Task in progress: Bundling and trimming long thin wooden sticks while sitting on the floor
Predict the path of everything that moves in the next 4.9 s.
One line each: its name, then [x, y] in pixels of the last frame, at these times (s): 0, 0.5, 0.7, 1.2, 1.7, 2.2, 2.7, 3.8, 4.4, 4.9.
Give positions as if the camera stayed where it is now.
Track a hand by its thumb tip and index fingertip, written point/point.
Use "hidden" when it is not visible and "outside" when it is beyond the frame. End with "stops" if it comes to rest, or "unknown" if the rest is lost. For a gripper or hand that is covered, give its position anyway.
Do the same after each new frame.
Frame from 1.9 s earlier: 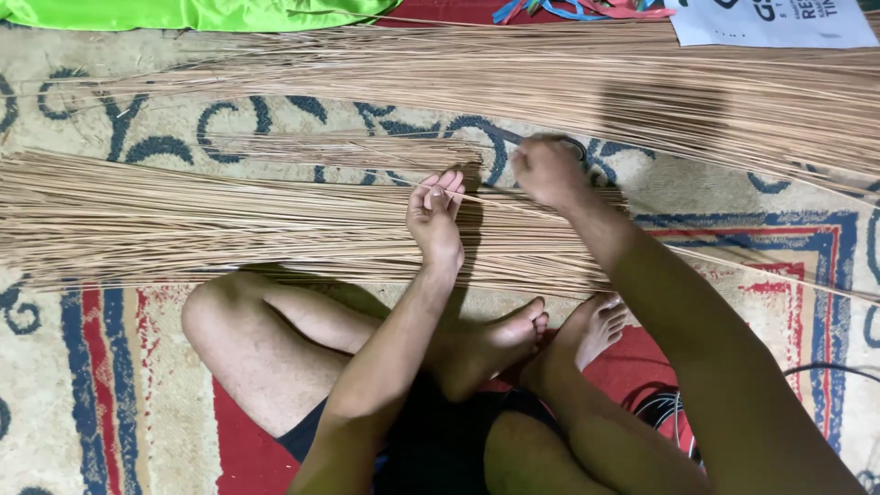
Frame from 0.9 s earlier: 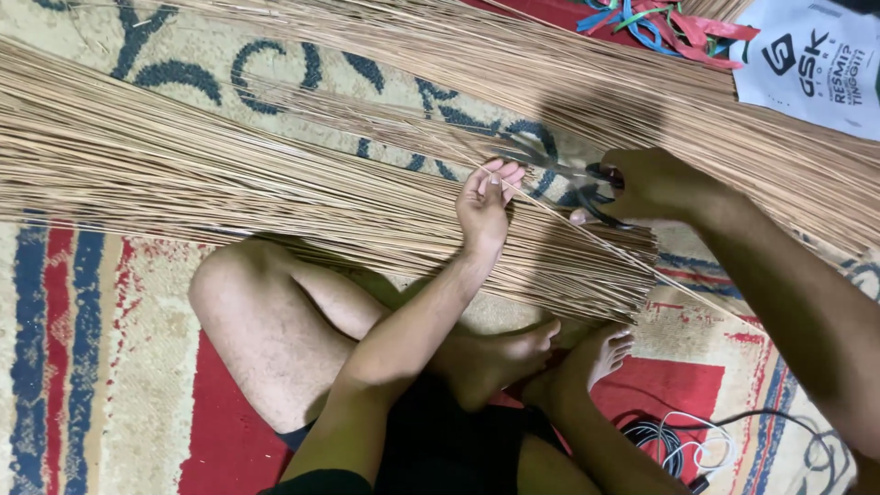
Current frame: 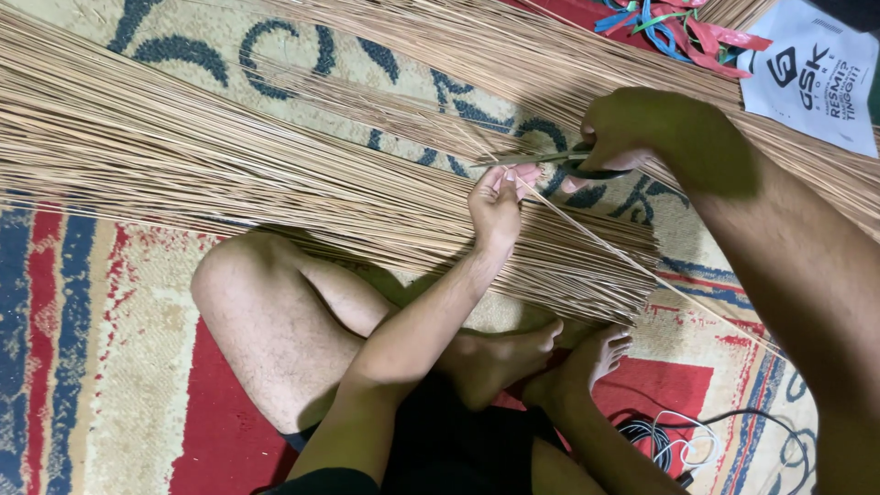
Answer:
black-handled scissors: [557, 159] [543, 157] [539, 159] [533, 161] [588, 141] [588, 174] [597, 185] stops
long thin wooden stick: [635, 264] [637, 264] [639, 264] [637, 262] [648, 266] [667, 281] [672, 296] [641, 318] [543, 276] hidden
left hand: [512, 174]/[526, 169] [511, 174]/[527, 171] [508, 176]/[521, 173] [508, 178]/[519, 171] [495, 176]/[502, 160] [487, 186]/[494, 171] [424, 171]/[427, 155] [525, 298]/[528, 289] [498, 285]/[500, 276] [452, 266]/[460, 260]
right hand: [575, 177]/[599, 166] [562, 186]/[605, 161] [556, 184]/[589, 149] [554, 190]/[579, 163] [607, 172]/[622, 164] [608, 198]/[614, 190] [571, 244]/[560, 242] [549, 298]/[546, 293] [554, 296]/[553, 288] [581, 297]/[579, 282]

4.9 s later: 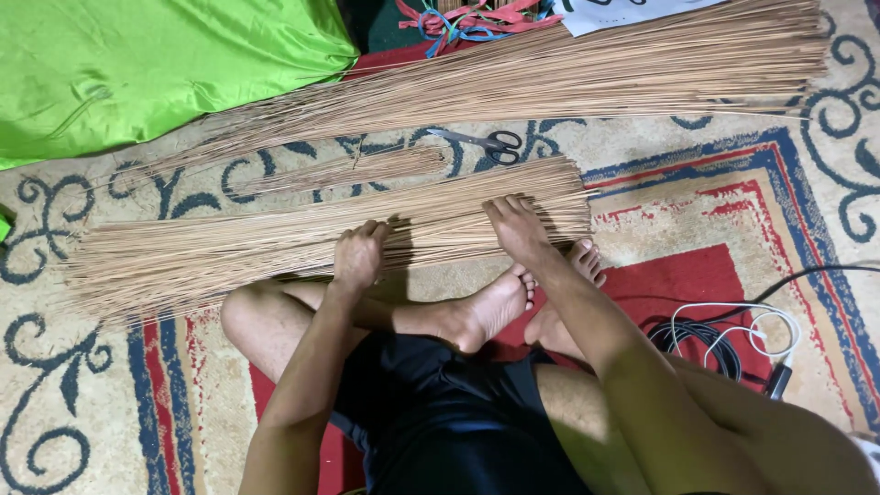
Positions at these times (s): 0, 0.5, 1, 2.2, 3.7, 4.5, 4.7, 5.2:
short stick piece: [359, 148] [359, 148] [359, 148] [335, 149] hidden hidden hidden hidden
left hand: [380, 238]/[387, 234] [382, 249]/[388, 246] [385, 247]/[379, 244] [356, 153]/[344, 156] [362, 116]/[365, 111] [352, 243]/[350, 226] [390, 243]/[395, 232] [366, 238]/[369, 238]
right hand: [496, 218]/[486, 207] [497, 225]/[495, 224] [490, 222]/[495, 223] [414, 178]/[412, 171] [432, 142]/[432, 133] [464, 211]/[466, 209] [462, 221]/[461, 219] [487, 224]/[488, 222]

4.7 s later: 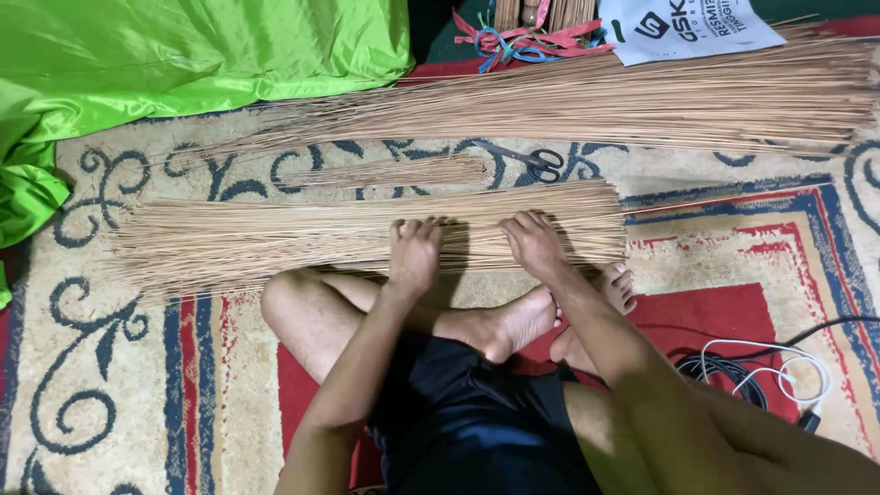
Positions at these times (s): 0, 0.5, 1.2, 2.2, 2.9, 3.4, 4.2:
left hand: [434, 246]/[440, 236] [410, 239]/[413, 240] [422, 236]/[421, 237] [446, 237]/[448, 237] [432, 227]/[441, 216] [454, 213]/[459, 214] [452, 224]/[455, 224]
right hand: [505, 232]/[504, 230] [528, 237]/[530, 236] [524, 232]/[525, 230] [521, 234]/[520, 228] [593, 216]/[590, 209] [627, 222]/[615, 214] [611, 225]/[607, 222]

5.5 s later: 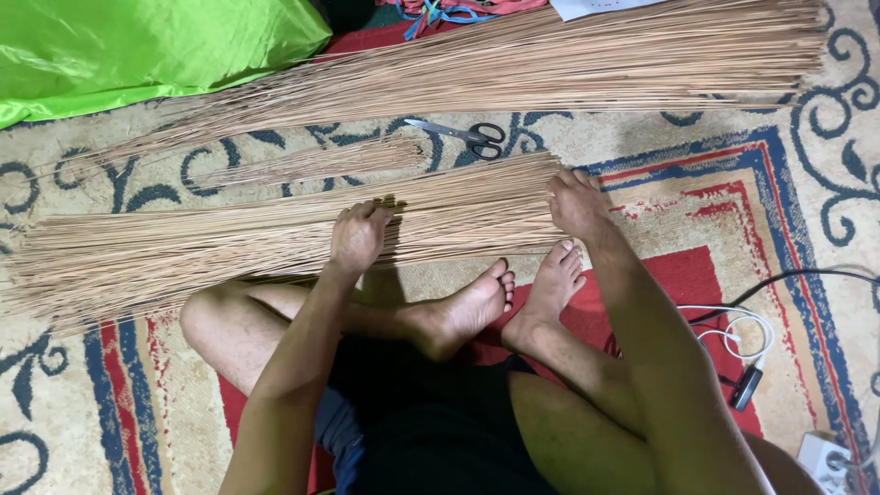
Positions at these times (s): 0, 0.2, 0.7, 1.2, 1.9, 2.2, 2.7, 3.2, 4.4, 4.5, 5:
small bunch of long thin sticks: hidden hidden [347, 219] [359, 212] [362, 211] [380, 216] [406, 213] [482, 212] [554, 220] [553, 227] [583, 222]
left hand: [387, 218]/[388, 218] [381, 219]/[382, 216] [373, 219]/[376, 218] [374, 217]/[371, 226] [375, 210]/[376, 217] [390, 221]/[391, 224] [372, 232]/[379, 226] [396, 235]/[405, 229] [401, 234]/[410, 230] [411, 233]/[419, 230] [371, 236]/[383, 233]
right hand: [552, 203]/[551, 193] [556, 194]/[551, 188] [557, 155]/[566, 142] [552, 151]/[570, 141] [555, 152]/[569, 146] [462, 178]/[458, 163] [473, 216]/[465, 211] [444, 229]/[438, 225] [442, 233]/[437, 230] [441, 235]/[436, 232] [465, 233]/[466, 235]

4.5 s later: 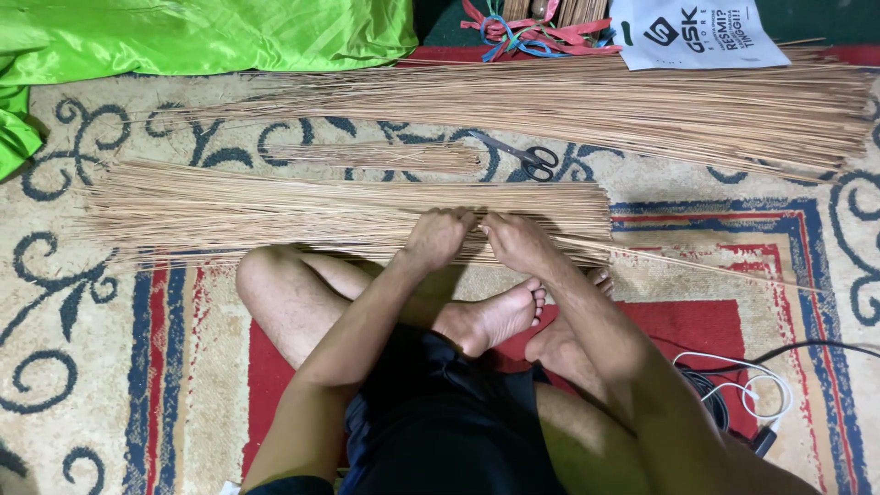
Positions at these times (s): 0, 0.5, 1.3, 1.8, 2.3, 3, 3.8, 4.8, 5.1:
black-handled scissors: [520, 155] [520, 155] [520, 155] [518, 153] [517, 142] [464, 143] [463, 146] [456, 154] [464, 157]
small bunch of long thin sticks: [598, 245] [627, 245] [610, 239] [585, 220] [556, 215] [538, 214] [537, 216] [537, 216] [547, 216]
left hand: [462, 229]/[469, 228] [423, 226]/[434, 225] [451, 194]/[456, 177] [436, 185]/[445, 174] [450, 180]/[458, 169] stops
right hand: [492, 234]/[486, 232] [514, 237]/[513, 240] [464, 200]/[458, 206] [536, 171]/[542, 158] [542, 167]/[546, 147] [472, 160]/[504, 139] [471, 161]/[493, 145] [465, 157]/[487, 145] [480, 163]/[494, 150]

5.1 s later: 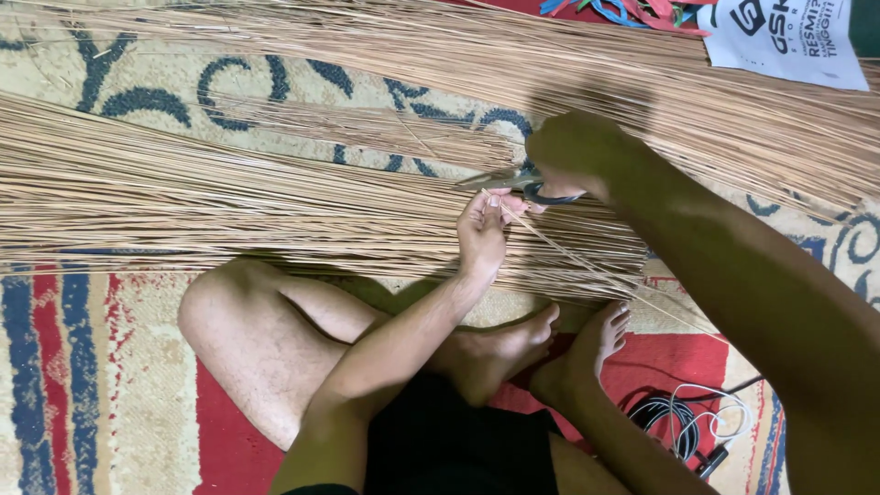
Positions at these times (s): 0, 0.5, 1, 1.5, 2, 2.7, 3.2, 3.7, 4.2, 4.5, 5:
black-handled scissors: [520, 180] [578, 144] [560, 152] [571, 159] stops
small bunch of long thin sticks: [616, 282] [632, 280] [637, 287] [635, 287] [636, 300] [567, 269] [497, 249] hidden hidden hidden hidden
left hand: [492, 200]/[507, 189] [481, 193]/[494, 179] [466, 199]/[479, 185] [352, 192]/[360, 175] [484, 281]/[502, 240] [462, 267]/[468, 246] [425, 253]/[426, 244] [452, 270]/[469, 258] [451, 255]/[464, 248] [449, 249]/[453, 240] [450, 246]/[449, 235]
right hand: [541, 195]/[562, 178] [590, 181]/[601, 161] [578, 176]/[584, 162] [553, 261]/[548, 267] [522, 276]/[512, 270] [545, 276]/[542, 273] [565, 267]/[564, 265] [535, 269]/[535, 264] [563, 265]/[563, 261] [561, 263]/[560, 260] [562, 255]/[566, 246]

